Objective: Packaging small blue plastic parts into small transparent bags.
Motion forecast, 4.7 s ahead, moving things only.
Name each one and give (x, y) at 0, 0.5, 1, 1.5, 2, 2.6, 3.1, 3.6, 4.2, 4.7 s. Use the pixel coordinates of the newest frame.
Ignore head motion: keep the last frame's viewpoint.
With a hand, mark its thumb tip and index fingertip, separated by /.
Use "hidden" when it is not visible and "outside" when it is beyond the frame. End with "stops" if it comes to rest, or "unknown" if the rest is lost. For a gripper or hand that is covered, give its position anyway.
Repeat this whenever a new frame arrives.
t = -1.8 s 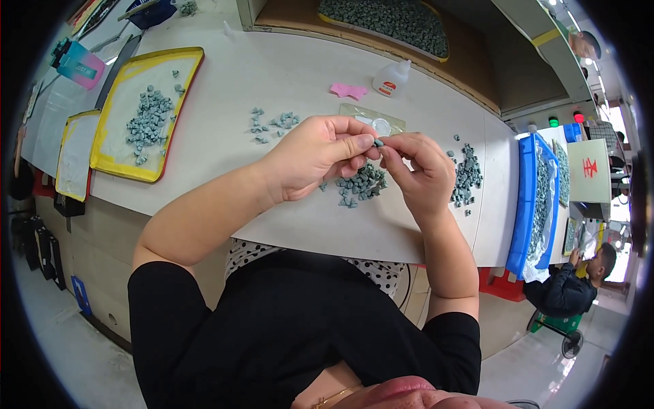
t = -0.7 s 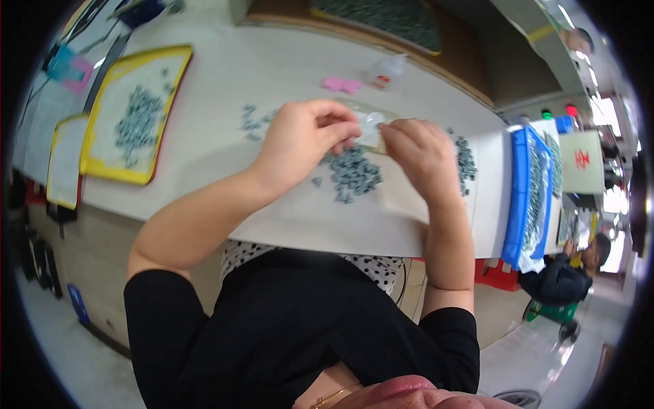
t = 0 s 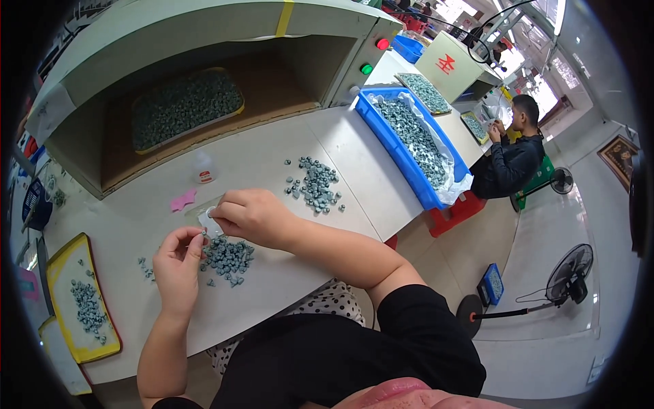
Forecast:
small blue-gray plastic cap: hidden hidden hidden (204, 219) (205, 222) (204, 228) (205, 228) (216, 212) (212, 188) (217, 207)
tiny blue-gray plastic insert: (204, 235) hidden hidden hidden (191, 233) (193, 236) (194, 239) hidden hidden hidden
left hand: (198, 235)/(200, 232) (201, 239)/(200, 237) (200, 239)/(199, 236) (197, 239)/(196, 236) (189, 241)/(184, 238) (191, 243)/(187, 239) (192, 246)/(187, 242) (198, 254)/(197, 250) (198, 245)/(196, 242) (193, 238)/(190, 236)
right hand: (221, 222)/(218, 215) (220, 219)/(221, 213) (221, 218)/(221, 212) (214, 223)/(213, 219) (207, 230)/(208, 225) (207, 235)/(208, 229) (209, 234)/(211, 228) (222, 220)/(229, 216) (219, 216)/(220, 210) (227, 210)/(223, 208)

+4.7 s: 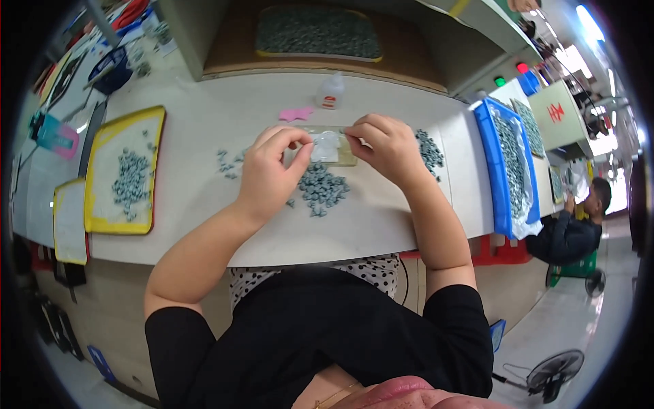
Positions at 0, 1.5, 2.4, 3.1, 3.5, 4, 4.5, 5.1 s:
small white glue bottle with red label: (330, 93) (330, 93) (330, 93) (330, 93) (330, 93) (330, 93) (327, 89) (357, 110)
small blue-gray plastic cap: (342, 131) (331, 135) (326, 145) (326, 145) hidden hidden hidden hidden
left hand: (307, 148)/(304, 144) (309, 147)/(305, 141) (312, 152)/(307, 146) (312, 153)/(309, 147) (324, 190)/(324, 184) (252, 159)/(255, 152) (260, 168)/(260, 163) (257, 177)/(259, 168)
right hand: (351, 139)/(351, 135) (332, 142)/(334, 139) (325, 152)/(332, 149) (330, 153)/(334, 149) (398, 113)/(397, 106) (395, 131)/(394, 122) (327, 95)/(336, 78) (352, 115)/(346, 96)

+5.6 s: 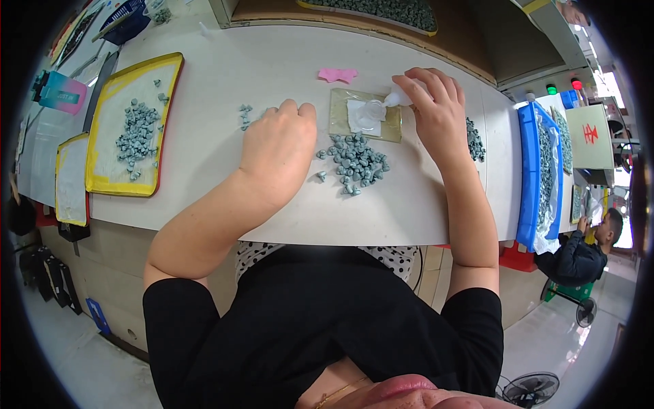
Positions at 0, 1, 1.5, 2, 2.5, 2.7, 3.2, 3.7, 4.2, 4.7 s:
small white glue bottle with red label: (407, 93) (409, 93) (409, 93) (417, 79) (409, 82) stops
small blue-gray plastic cap: hidden hidden hidden hidden hidden hidden hidden (388, 141) (382, 139) (407, 111)
left hand: (291, 138)/(296, 129) (290, 141)/(298, 131) (293, 139)/(297, 131) (304, 125)/(311, 120) (335, 117)/(336, 107) (339, 116)/(341, 106) (349, 122)/(351, 115) (374, 140)/(376, 136) (372, 134)/(376, 131) (365, 131)/(365, 133)

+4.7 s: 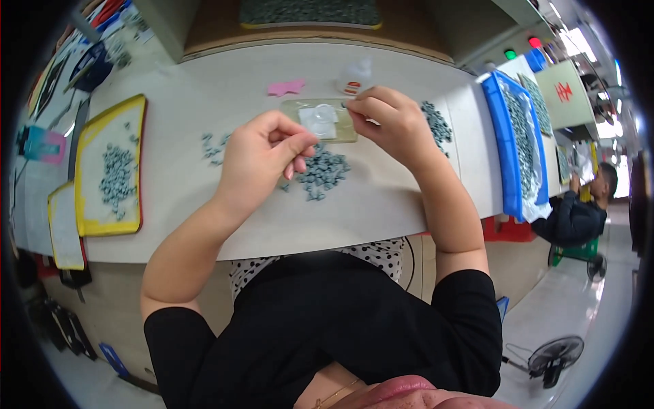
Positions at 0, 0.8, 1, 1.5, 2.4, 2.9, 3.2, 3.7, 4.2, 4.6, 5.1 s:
small blue-gray plastic cap: (345, 105) (328, 111) (330, 109) (316, 122) (310, 127) (309, 140) hidden hidden hidden hidden hidden
left hand: (304, 135)/(306, 137) (300, 126)/(297, 122) (299, 126)/(297, 122) (302, 127)/(296, 125) (297, 124)/(294, 129) (304, 135)/(295, 139) (289, 144)/(279, 148) (235, 137)/(237, 130) (245, 134)/(245, 128) (272, 119)/(272, 108) (306, 134)/(308, 123)
right hand: (355, 115)/(352, 108) (342, 121)/(335, 113) (339, 120)/(335, 111) (324, 122)/(322, 124) (322, 131)/(321, 122) (352, 114)/(351, 105) (406, 114)/(407, 108) (398, 109)/(394, 101) (341, 149)/(325, 141) (328, 149)/(311, 140) (323, 131)/(316, 121)

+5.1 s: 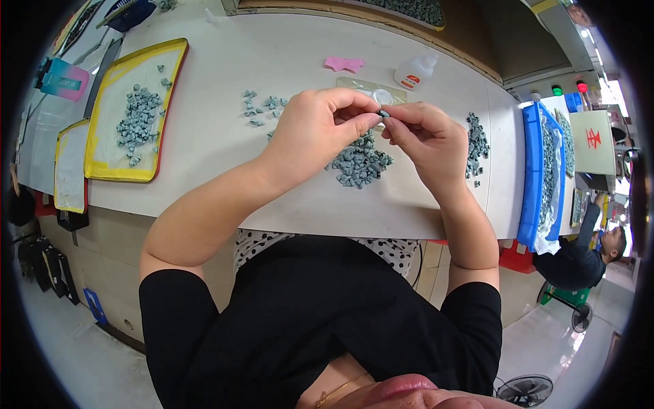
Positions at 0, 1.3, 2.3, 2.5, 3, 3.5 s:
small blue-gray plastic cap: (385, 115) (392, 101) (385, 110) (384, 110) (373, 113) hidden
left hand: (372, 120)/(374, 109) (364, 111)/(363, 104) (372, 116)/(370, 108) (373, 114)/(368, 109) (366, 109)/(360, 114) (364, 141)/(360, 135)
right hand: (388, 121)/(383, 110) (399, 111)/(396, 96) (386, 119)/(386, 112) (388, 119)/(387, 112) (445, 122)/(445, 115) (457, 135)/(456, 129)

